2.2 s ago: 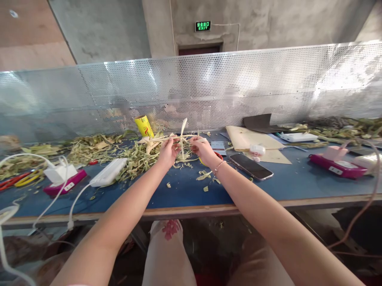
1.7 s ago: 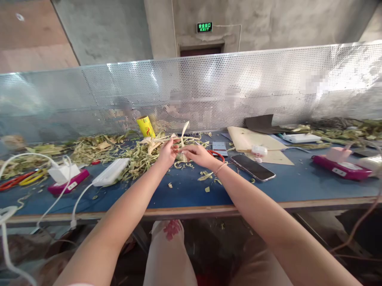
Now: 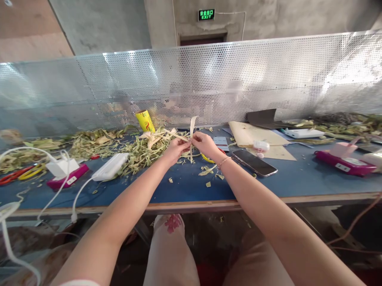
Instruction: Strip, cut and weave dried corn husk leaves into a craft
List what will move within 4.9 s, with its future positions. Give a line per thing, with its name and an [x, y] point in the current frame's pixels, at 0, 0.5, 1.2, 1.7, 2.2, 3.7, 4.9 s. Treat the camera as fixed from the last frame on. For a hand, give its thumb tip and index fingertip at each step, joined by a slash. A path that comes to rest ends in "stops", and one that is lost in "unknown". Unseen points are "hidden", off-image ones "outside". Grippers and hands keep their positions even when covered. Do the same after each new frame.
left hand: [193, 142]/[189, 141] [194, 144]/[189, 143] [190, 144]/[188, 144] [190, 142]/[189, 140] [190, 141]/[188, 141] [187, 141]/[185, 145] [185, 138]/[186, 140]
right hand: [191, 140]/[194, 143] [190, 137]/[192, 140] [192, 134]/[198, 138] [194, 132]/[197, 136] [193, 133]/[199, 138] [199, 128]/[201, 132] [190, 134]/[196, 139]

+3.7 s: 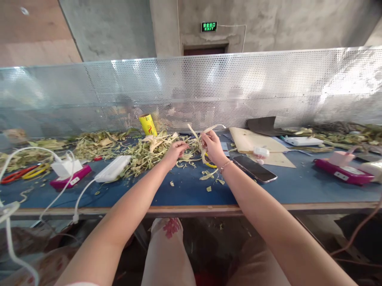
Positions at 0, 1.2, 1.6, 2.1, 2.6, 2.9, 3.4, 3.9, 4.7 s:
narrow pale corn husk strip: [199, 139] [190, 142] [189, 143] [190, 142] [191, 144] [190, 143] [188, 150] [187, 148] [187, 147]
right hand: [201, 133]/[203, 137] [192, 139]/[198, 144] [193, 139]/[198, 145] [193, 139]/[195, 143] [197, 136]/[197, 141] [199, 135]/[198, 138] [195, 141]/[200, 144] [198, 145]/[196, 143] [188, 145]/[192, 150]

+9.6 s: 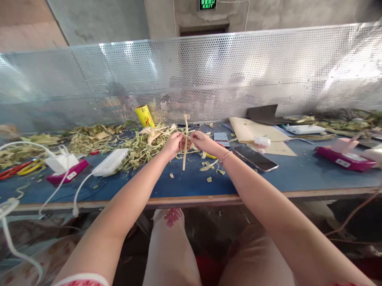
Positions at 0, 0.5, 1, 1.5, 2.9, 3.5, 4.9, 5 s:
left hand: [183, 134]/[185, 138] [182, 134]/[184, 137] [182, 133]/[184, 137] [183, 129]/[180, 135] [188, 137]/[184, 130] [186, 138]/[184, 130] [188, 139]/[182, 133] [188, 139]/[181, 133]
right hand: [190, 138]/[193, 140] [189, 139]/[191, 142] [189, 138]/[189, 141] [190, 138]/[191, 142] [192, 134]/[196, 139] [203, 124]/[203, 124] [190, 140]/[193, 144] [191, 140]/[193, 143]

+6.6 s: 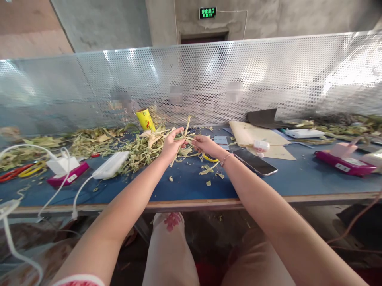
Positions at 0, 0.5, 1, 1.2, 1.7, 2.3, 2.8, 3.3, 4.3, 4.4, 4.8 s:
narrow pale corn husk strip: [183, 139] [182, 138] [178, 136] [179, 136] [189, 141] stops
left hand: [185, 140]/[184, 128] [182, 138]/[177, 125] [179, 136]/[169, 123] [178, 135]/[170, 126] [188, 144]/[188, 142] [190, 138]/[188, 140] [187, 140]/[184, 140] [190, 144]/[187, 142] [189, 143]/[185, 140] stops
right hand: [191, 142]/[196, 145] [193, 138]/[196, 143] [194, 134]/[196, 140] [193, 136]/[193, 142] [198, 132]/[193, 131] [198, 135]/[193, 132] [190, 141]/[191, 138] [192, 141]/[189, 140] [191, 142]/[192, 136] [190, 144]/[191, 136] [193, 142]/[192, 136]

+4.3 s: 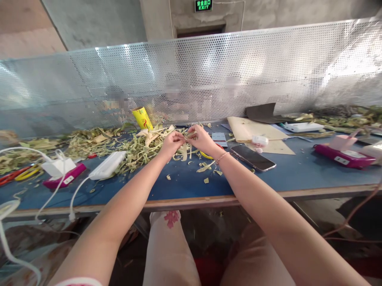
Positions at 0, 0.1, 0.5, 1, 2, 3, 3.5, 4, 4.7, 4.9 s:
narrow pale corn husk strip: [186, 141] [186, 142] [186, 140] [184, 140] [177, 141] [182, 152] [200, 120] [185, 113] hidden hidden
broad dried corn husk bunch: [150, 136] [150, 136] [150, 136] [150, 136] [150, 136] [150, 136] [150, 136] [153, 131] [149, 115] [150, 108]
left hand: [186, 141]/[182, 138] [186, 140]/[182, 139] [184, 140]/[181, 140] [181, 138]/[181, 140] [170, 135]/[170, 137] [184, 141]/[184, 142] [130, 116]/[137, 119] [153, 129]/[153, 127] [152, 113]/[149, 116] [152, 108]/[152, 110]
right hand: [188, 140]/[189, 134] [187, 142]/[188, 134] [191, 140]/[189, 134] [189, 145]/[185, 137] [188, 150]/[182, 138] [177, 149]/[180, 141] [196, 124]/[194, 123] [185, 121]/[185, 111] [168, 129]/[167, 124] [161, 125]/[163, 119]

